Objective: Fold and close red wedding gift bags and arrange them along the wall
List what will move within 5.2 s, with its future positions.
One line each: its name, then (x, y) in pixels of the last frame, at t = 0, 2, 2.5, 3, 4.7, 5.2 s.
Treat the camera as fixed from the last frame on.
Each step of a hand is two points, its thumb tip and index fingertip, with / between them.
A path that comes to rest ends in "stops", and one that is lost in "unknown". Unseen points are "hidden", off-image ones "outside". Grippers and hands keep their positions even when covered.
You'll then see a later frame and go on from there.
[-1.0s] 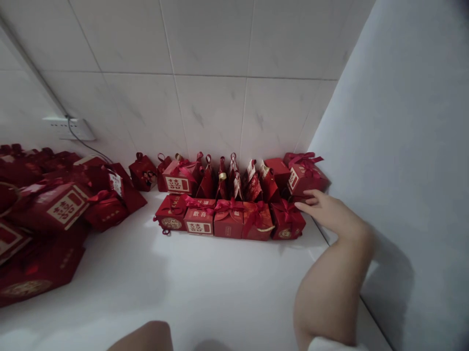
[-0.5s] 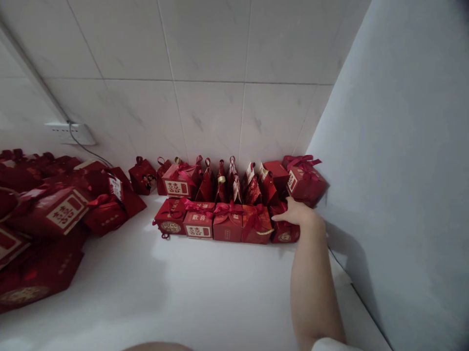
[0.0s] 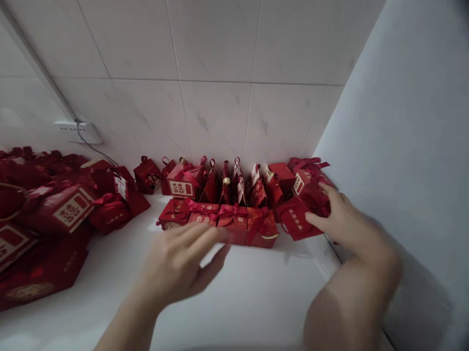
red gift box with red cord handles and bow: (302, 213) (209, 220) (208, 217) (216, 219) (208, 209) (208, 214)
left hand: (220, 247)/(229, 241) (205, 244)/(203, 200) (199, 229)/(196, 198) (196, 203)/(216, 200) (200, 228)/(200, 187) (195, 254)/(203, 188)

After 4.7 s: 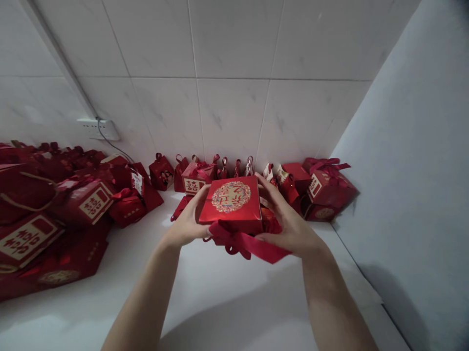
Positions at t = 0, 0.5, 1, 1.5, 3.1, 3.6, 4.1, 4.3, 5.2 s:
red gift box with red cord handles and bow: (232, 207) (233, 212) (235, 227) (235, 220) (242, 197) (241, 198) (241, 206) (235, 210) (238, 219)
left hand: (221, 226)/(217, 184) (217, 252)/(222, 185) (211, 261)/(227, 193) (218, 255)/(223, 192) (225, 197)/(230, 193) (222, 197)/(230, 192) (224, 203)/(227, 200) (225, 203)/(224, 205) (218, 195)/(231, 238)
right hand: (251, 239)/(258, 174) (254, 251)/(256, 179) (266, 254)/(252, 186) (261, 259)/(252, 190) (260, 193)/(248, 186) (260, 194)/(255, 183) (255, 205)/(252, 188) (251, 212)/(254, 214) (242, 213)/(245, 189)

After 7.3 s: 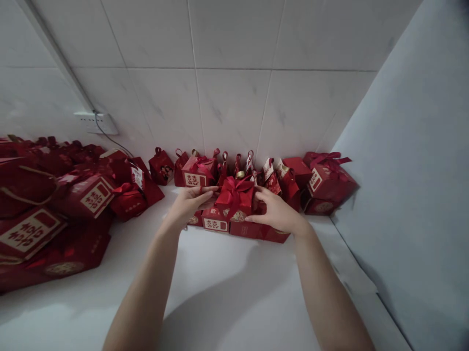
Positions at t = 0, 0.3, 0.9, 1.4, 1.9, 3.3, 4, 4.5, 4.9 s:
red gift box with red cord handles and bow: (236, 200) (237, 201) (235, 203) (227, 245) (219, 249) (220, 257) (210, 251) (221, 253) (219, 256)
left hand: (215, 192)/(218, 187) (214, 190)/(216, 188) (186, 179)/(178, 191) (197, 201)/(186, 211) (208, 241)/(215, 236) (211, 242)/(209, 236) (190, 233)/(200, 231) (197, 241)/(215, 220) (206, 234)/(219, 232)
right hand: (246, 218)/(244, 201) (258, 213)/(256, 214) (290, 183)/(291, 180) (271, 231)/(278, 237) (237, 242)/(228, 243) (232, 234)/(225, 234) (238, 255)/(217, 220) (232, 263)/(221, 209) (227, 229)/(232, 213)

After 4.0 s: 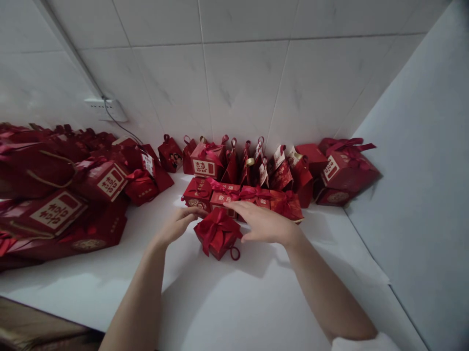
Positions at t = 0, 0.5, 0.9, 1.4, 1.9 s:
red gift box with red cord handles and bow: (218, 235) (229, 237) (227, 240) (223, 219) (226, 218)
left hand: (198, 217)/(208, 216) (205, 225)/(223, 206) (214, 219)/(227, 217) (206, 205)/(220, 208) (205, 213)/(215, 199)
right hand: (245, 239)/(225, 206) (240, 246)/(229, 195) (235, 214)/(240, 199) (243, 198)/(241, 190) (243, 203)/(238, 192)

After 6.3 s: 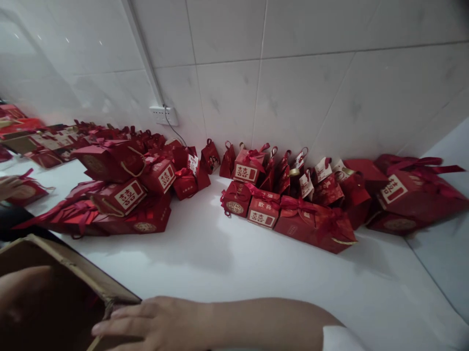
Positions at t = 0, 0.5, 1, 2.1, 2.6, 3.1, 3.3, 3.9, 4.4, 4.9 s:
red gift box with gold cord handles and round emblem: (111, 162) (122, 142) (136, 115) (269, 262) (270, 260) (270, 262) (271, 262) (272, 272) (276, 274) (275, 276)
right hand: outside outside/(257, 324) (443, 334)/(394, 290) (282, 265)/(291, 267) (286, 245)/(289, 250) (278, 253)/(276, 253) (277, 248)/(273, 252) (270, 245)/(270, 247) (276, 247)/(273, 247) (279, 250)/(276, 251)

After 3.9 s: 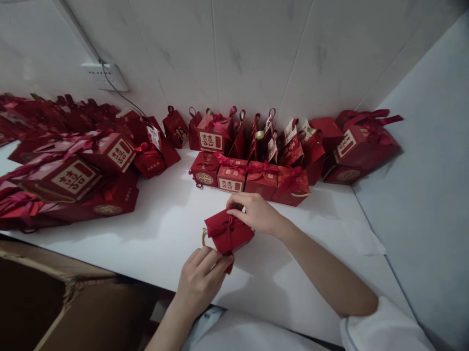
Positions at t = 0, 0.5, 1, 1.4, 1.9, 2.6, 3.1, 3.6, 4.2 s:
red gift box with gold cord handles and round emblem: (229, 232) (232, 233) (232, 235) (232, 235) (229, 233) (237, 144) (244, 141) (244, 143) (243, 136)
left hand: (229, 263)/(231, 264) (229, 222)/(227, 222) (231, 224)/(228, 227) (231, 225)/(228, 227) (213, 235)/(209, 209) (220, 142)/(233, 141) (223, 129)/(238, 133) (225, 131)/(239, 134) (242, 144)/(224, 120)
right hand: (229, 210)/(229, 212) (231, 210)/(229, 211) (235, 212)/(232, 214) (235, 210)/(233, 209) (243, 211)/(250, 218) (268, 143)/(257, 124) (267, 135)/(259, 122) (265, 137)/(256, 127) (267, 138)/(270, 118)

